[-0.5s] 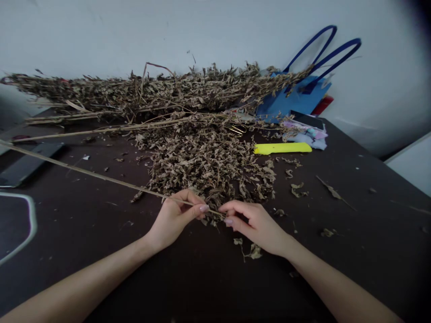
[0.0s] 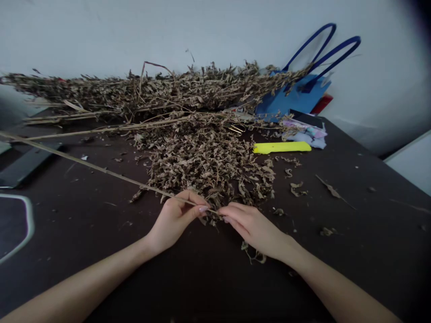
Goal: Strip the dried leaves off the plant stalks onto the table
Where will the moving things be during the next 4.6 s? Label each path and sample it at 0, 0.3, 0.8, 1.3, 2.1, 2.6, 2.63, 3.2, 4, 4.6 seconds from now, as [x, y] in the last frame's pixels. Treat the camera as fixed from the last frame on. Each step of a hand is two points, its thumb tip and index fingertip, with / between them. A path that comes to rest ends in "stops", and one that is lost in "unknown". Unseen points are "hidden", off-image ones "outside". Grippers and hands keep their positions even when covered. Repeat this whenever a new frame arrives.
long bare dried stalk: [108, 171] [108, 153] [107, 156] [110, 151] [108, 158] [104, 151] [104, 151] [107, 152] [106, 152] [106, 141]
small thin leafy twig: [333, 191] [333, 191] [333, 191] [333, 191] [333, 191] [333, 191] [333, 191] [333, 191] [333, 191] [277, 174]
left hand: [207, 207]/[206, 212] [205, 206]/[206, 220] [208, 212]/[210, 229] [208, 213]/[210, 230] [206, 208]/[205, 224] [205, 210]/[205, 226] stops
right hand: [227, 218]/[216, 217] [227, 222]/[212, 218] [229, 223]/[220, 228] [231, 214]/[221, 220] [248, 250]/[242, 257] [285, 184]/[285, 190] [287, 183]/[287, 189] [333, 216]/[328, 218] [294, 165]/[287, 165] [281, 180]/[281, 182]

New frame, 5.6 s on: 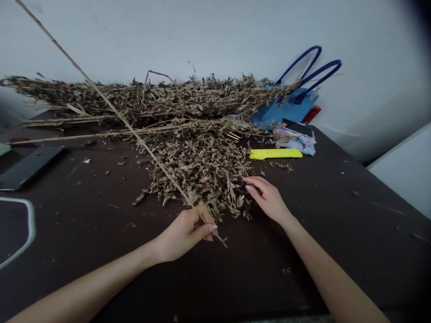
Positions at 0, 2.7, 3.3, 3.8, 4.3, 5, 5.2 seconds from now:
small thin leafy twig: hidden hidden [254, 176] [243, 194] [213, 216] stops
left hand: [217, 226]/[214, 232] [215, 233]/[219, 231] [211, 225]/[217, 226] [211, 213]/[212, 214] stops
right hand: [249, 188]/[242, 180] [311, 195]/[305, 189] [252, 176]/[252, 167] [240, 188]/[236, 186] [217, 219]/[216, 222] stops

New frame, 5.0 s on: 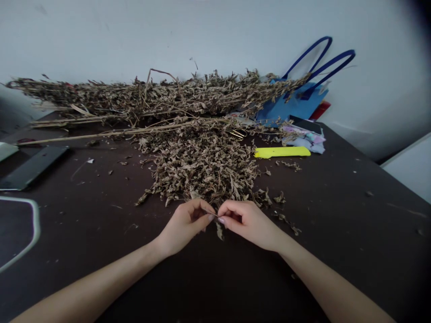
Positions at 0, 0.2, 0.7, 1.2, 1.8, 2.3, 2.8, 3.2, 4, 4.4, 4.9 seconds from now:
small thin leafy twig: [217, 216] [216, 217] [221, 226] [219, 229] [221, 225] [222, 225] [221, 223] [217, 221] [218, 227] [224, 231] [225, 231]
left hand: [215, 216]/[214, 215] [215, 216]/[214, 216] [218, 227]/[217, 227] [215, 230]/[215, 229] [218, 223]/[214, 224] [219, 224]/[214, 224] [218, 221]/[213, 222] [218, 223]/[213, 223] [218, 228]/[216, 229] stops
right hand: [222, 220]/[221, 223] [221, 221]/[220, 223] [227, 210]/[225, 214] [249, 199]/[251, 206] [269, 196]/[275, 205] [277, 182]/[270, 180] [295, 199]/[284, 200] [220, 224]/[222, 225] [225, 226]/[225, 227] [266, 191]/[267, 197] [270, 202]/[256, 194]

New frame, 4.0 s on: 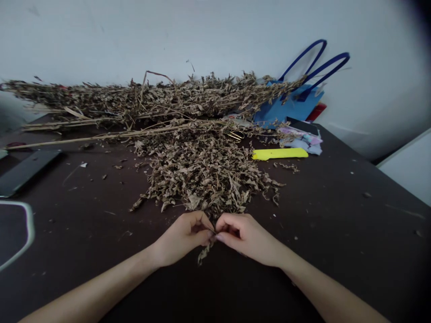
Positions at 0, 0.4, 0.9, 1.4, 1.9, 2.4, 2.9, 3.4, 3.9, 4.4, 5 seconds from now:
small thin leafy twig: [215, 233] [222, 238] [222, 238] [222, 238] [223, 238] [225, 237] [219, 238] [229, 241] [228, 229] [225, 222] [224, 215]
left hand: [216, 235]/[213, 235] [217, 234]/[214, 236] [216, 235]/[213, 235] [217, 233]/[213, 235] [217, 233]/[213, 235] [216, 232]/[213, 232] [215, 239]/[215, 240] [212, 227]/[210, 230] [206, 218]/[210, 211] [220, 241]/[219, 237] [208, 231]/[218, 236]
right hand: [222, 232]/[222, 233] [264, 194]/[266, 200] [268, 205]/[254, 197] [264, 205]/[254, 199] [269, 190]/[264, 191] [228, 230]/[227, 225] [220, 243]/[223, 246] [220, 232]/[221, 238] [226, 217]/[227, 221] [231, 211]/[230, 217] [226, 215]/[226, 222]

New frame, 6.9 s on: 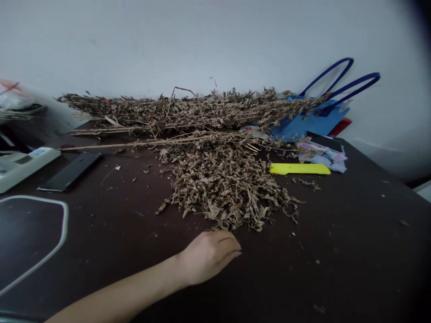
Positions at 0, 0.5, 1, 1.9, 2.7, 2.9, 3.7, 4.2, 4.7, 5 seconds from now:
long branching leafy stalk: [193, 139] [193, 139] [193, 139] [196, 134] [197, 142] [197, 142] [199, 145] [199, 146] [201, 149] [204, 149]
left hand: [238, 253]/[243, 254] [237, 247]/[241, 246] [238, 251]/[241, 251] [239, 253]/[235, 252] [238, 252]/[236, 252] [238, 252]/[237, 252] [236, 233]/[239, 229] [232, 155]/[239, 143] [244, 152]/[238, 149] [231, 126]/[225, 131]

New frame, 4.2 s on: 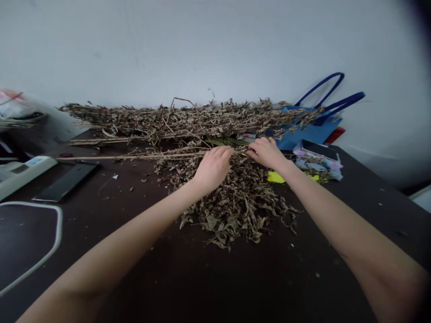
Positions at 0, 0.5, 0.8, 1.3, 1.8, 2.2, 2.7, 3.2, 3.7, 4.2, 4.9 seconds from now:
long branching leafy stalk: [197, 154] [199, 157] [203, 157] [225, 161] [222, 167] [222, 167] [219, 166] [228, 173] [229, 177] [229, 179] [229, 190]
bent dried stem: [174, 99] [174, 99] [174, 99] [174, 99] [174, 99] [174, 99] [170, 96] [168, 92] [165, 93] stops
left hand: [229, 165]/[235, 153] [241, 161]/[236, 158] [228, 135]/[222, 140] [220, 129]/[214, 134] [209, 145]/[214, 140] [186, 147]/[186, 143] [177, 134]/[181, 131] [176, 127]/[178, 129] [174, 160]/[177, 154] [174, 187]/[181, 180] [174, 183]/[177, 184]
right hand: [247, 152]/[249, 151] [286, 120]/[288, 119] [298, 114]/[294, 114] [347, 147]/[345, 143] unknown

